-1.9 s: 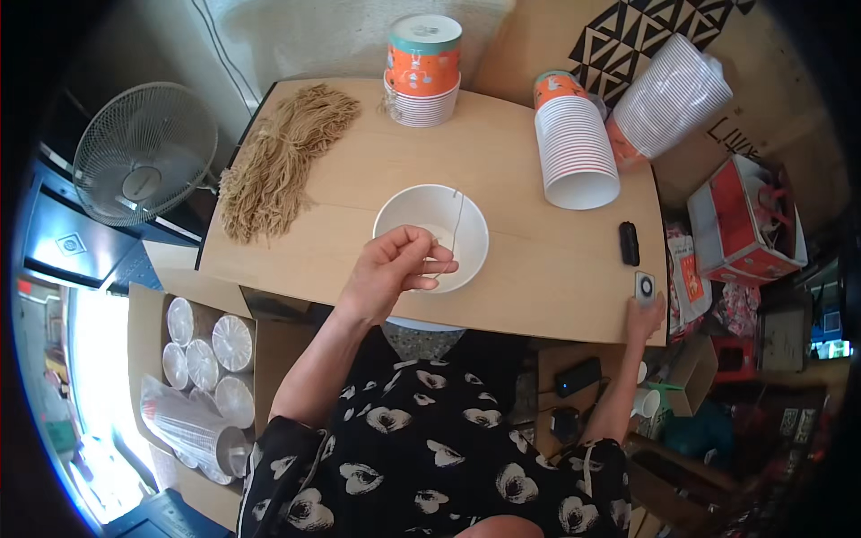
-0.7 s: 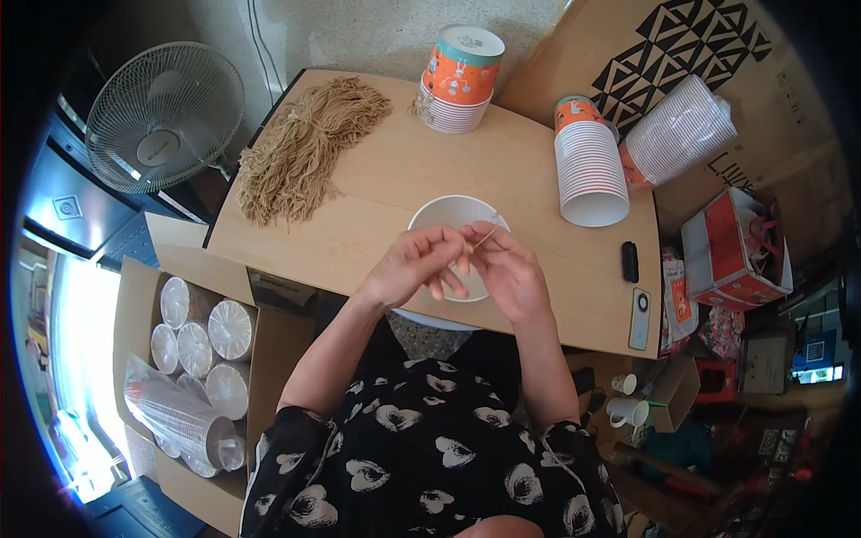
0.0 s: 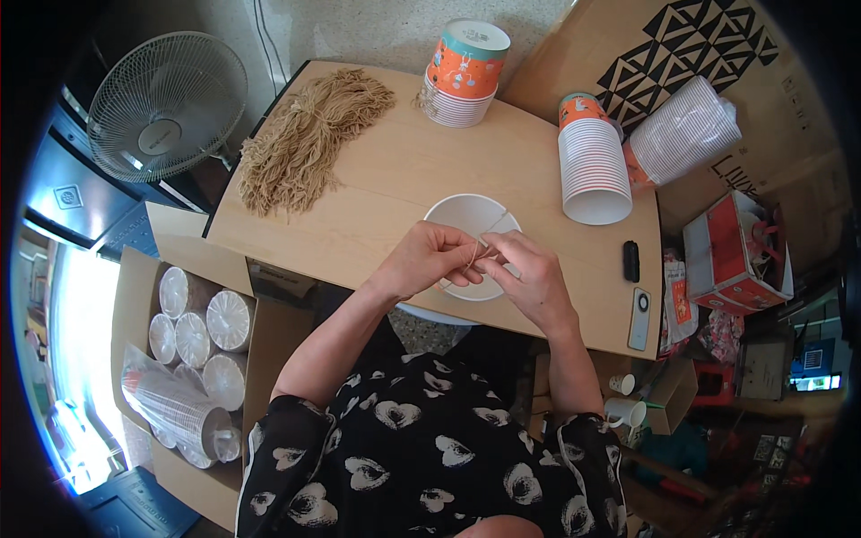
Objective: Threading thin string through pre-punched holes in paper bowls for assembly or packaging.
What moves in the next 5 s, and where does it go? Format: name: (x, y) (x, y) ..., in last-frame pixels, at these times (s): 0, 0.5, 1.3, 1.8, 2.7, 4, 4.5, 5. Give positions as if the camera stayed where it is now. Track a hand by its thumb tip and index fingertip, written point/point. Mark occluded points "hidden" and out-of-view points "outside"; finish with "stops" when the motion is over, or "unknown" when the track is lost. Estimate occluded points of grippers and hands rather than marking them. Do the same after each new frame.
thin tan string: (483, 242) (489, 242) (490, 242) (489, 225) (478, 246) (465, 239) (471, 235) (481, 239)
left hand: (479, 246)/(486, 259) (474, 260)/(474, 267) (472, 260)/(470, 267) (474, 224)/(476, 227) (462, 250)/(467, 253) (451, 249)/(456, 239) (447, 246)/(445, 242) (451, 251)/(454, 246)
right hand: (486, 261)/(488, 239) (489, 264)/(492, 261) (495, 272)/(497, 260) (477, 247)/(478, 245) (486, 247)/(483, 247) (468, 237)/(468, 246) (498, 232)/(498, 224) (466, 262)/(472, 255)

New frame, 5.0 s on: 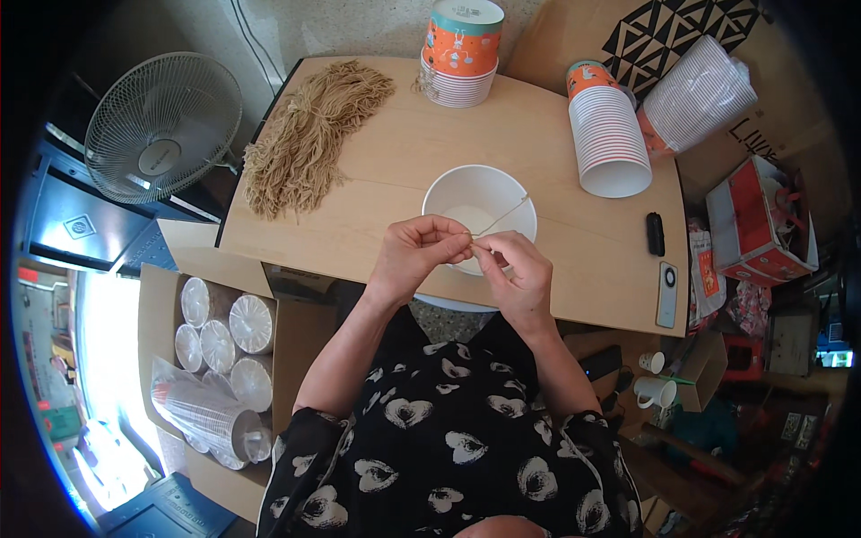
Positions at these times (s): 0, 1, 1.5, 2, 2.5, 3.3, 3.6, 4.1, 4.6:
orange paper bowl with white inside: (479, 218) (475, 222) (480, 221) (482, 222) (480, 226) (484, 237) stops
thin tan string: (492, 223) (492, 229) (493, 232) (484, 246) (483, 257) (487, 254) stops
left hand: (461, 239)/(465, 233) (475, 252)/(477, 243) (475, 253)/(477, 246) (476, 253)/(477, 248) (476, 259)/(471, 255) (476, 254)/(471, 249) (476, 255)/(473, 248) (466, 255)/(471, 228) (467, 257)/(475, 230)
right hand: (478, 250)/(483, 241) (488, 244)/(486, 246) (490, 245)/(486, 246) (490, 241)/(483, 232) (487, 253)/(484, 252) (493, 246)/(489, 244) (490, 249)/(487, 247) (493, 245)/(490, 245) (501, 252)/(501, 249)

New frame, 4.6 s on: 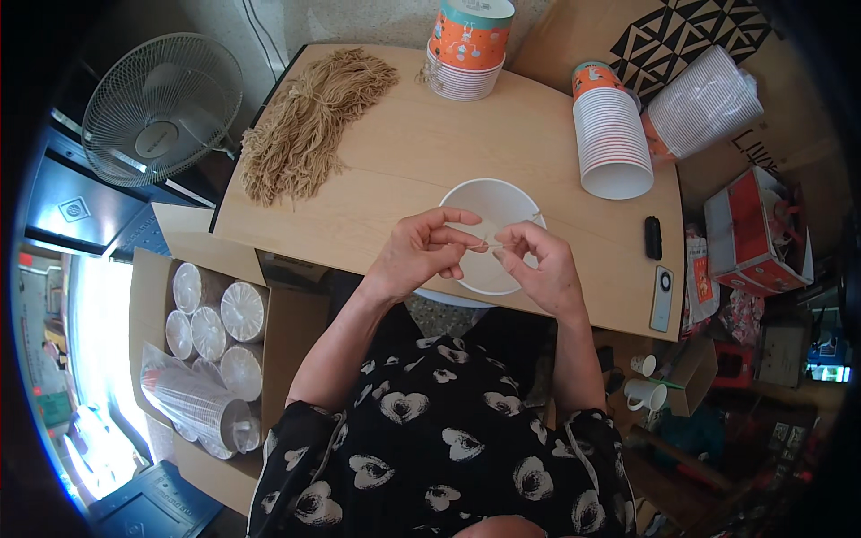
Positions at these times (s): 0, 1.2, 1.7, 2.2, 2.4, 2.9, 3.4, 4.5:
orange paper bowl with white inside: (490, 234) (558, 190) (485, 7) (489, 6) (488, 10) (494, 12) outside (485, 19)
thin tan string: (487, 243) (546, 209) hidden hidden hidden hidden hidden hidden
left hand: (468, 249)/(477, 222) (511, 209)/(523, 203) (429, 19)/(436, 23) (487, 14)/(495, 2) (487, 11)/outside (492, 15)/(487, 5) outside (479, 19)/(477, 10)
right hand: (502, 246)/(502, 242) (621, 251)/(615, 239) (580, 273)/(576, 272) (570, 270)/(566, 272) (576, 236)/(571, 238) (615, 157)/(606, 170) stops

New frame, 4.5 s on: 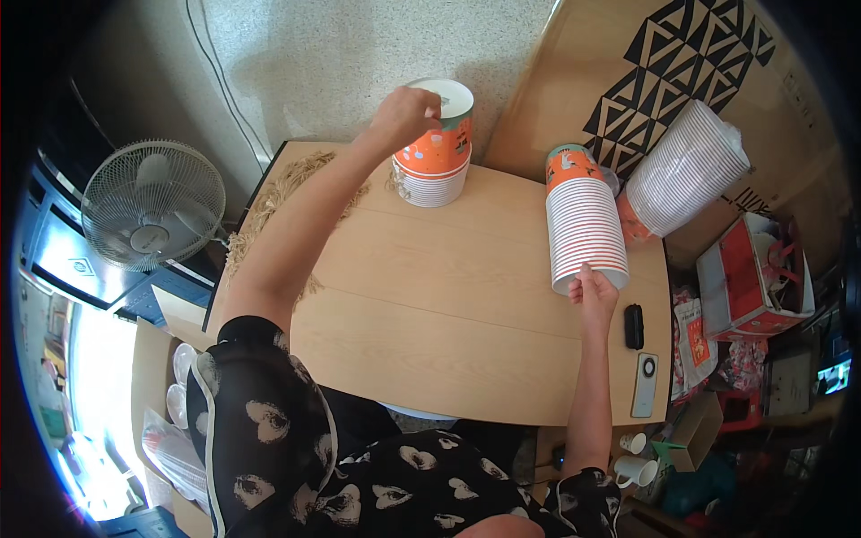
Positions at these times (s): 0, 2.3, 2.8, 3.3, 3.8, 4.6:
orange paper bowl with white inside: (591, 278) (441, 333) stops
thin tan string: hidden hidden (307, 292) (382, 369) (431, 438) (422, 412)
left hand: (436, 126)/(434, 115) (289, 258)/(290, 260) (312, 315)/(315, 318) (404, 432)/(404, 429) (409, 445)/(408, 444) (411, 415)/(418, 410)
right hand: (584, 265)/(576, 279) (406, 416)/(406, 413) (408, 411)/(401, 411) (399, 390)/(390, 397) (441, 390)/(426, 397) (425, 420)/(424, 420)

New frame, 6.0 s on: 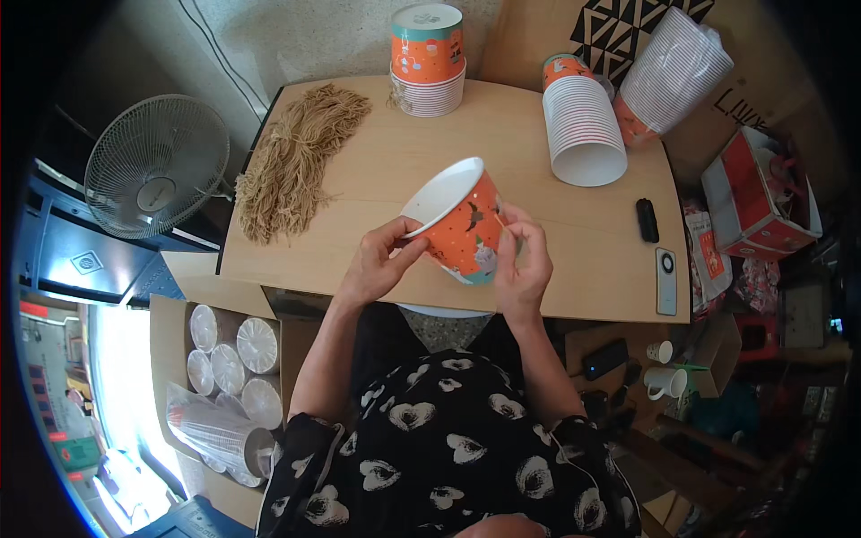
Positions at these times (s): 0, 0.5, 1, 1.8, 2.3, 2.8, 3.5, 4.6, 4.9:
orange paper bowl with white inside: (459, 222) (453, 245) (425, 216) (429, 220) (433, 221) (439, 220) stops
thin tan string: (504, 223) (475, 245) (455, 244) (467, 253) (477, 263) (483, 247) (512, 222) (526, 262) (519, 256)
left hand: (427, 242)/(428, 238) (434, 243)/(438, 237) (436, 249)/(433, 241) (457, 266)/(459, 259) (471, 267)/(476, 250) (475, 262)/(477, 250) (491, 231)/(504, 214) (506, 263)/(515, 260) (502, 260)/(511, 253)
right hand: (504, 229)/(508, 227) (481, 249)/(485, 246) (461, 252)/(466, 248) (471, 259)/(475, 258) (482, 259)/(482, 255) (486, 253)/(489, 237) (524, 270)/(521, 262) (539, 260)/(537, 258) (530, 250)/(526, 247)

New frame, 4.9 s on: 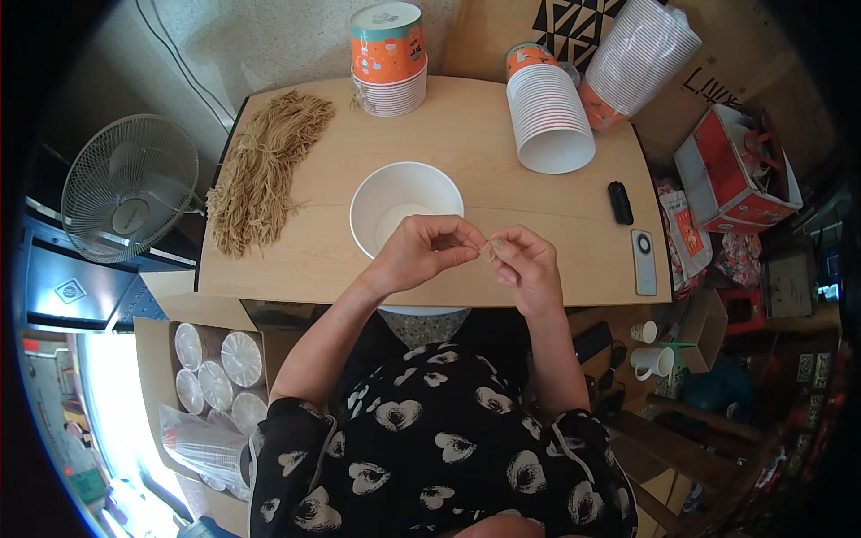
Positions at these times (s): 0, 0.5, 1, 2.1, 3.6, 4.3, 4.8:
left hand: (471, 254)/(480, 246) (471, 252)/(473, 244) (460, 245)/(458, 241) (464, 247)/(465, 241) (468, 260)/(462, 256) (467, 260)/(467, 247) (455, 258)/(472, 227)
right hand: (499, 242)/(495, 239) (483, 242)/(481, 242) (503, 232)/(499, 228) (476, 252)/(479, 252) (479, 249)/(475, 252) (478, 249)/(477, 251) (486, 246)/(484, 249)

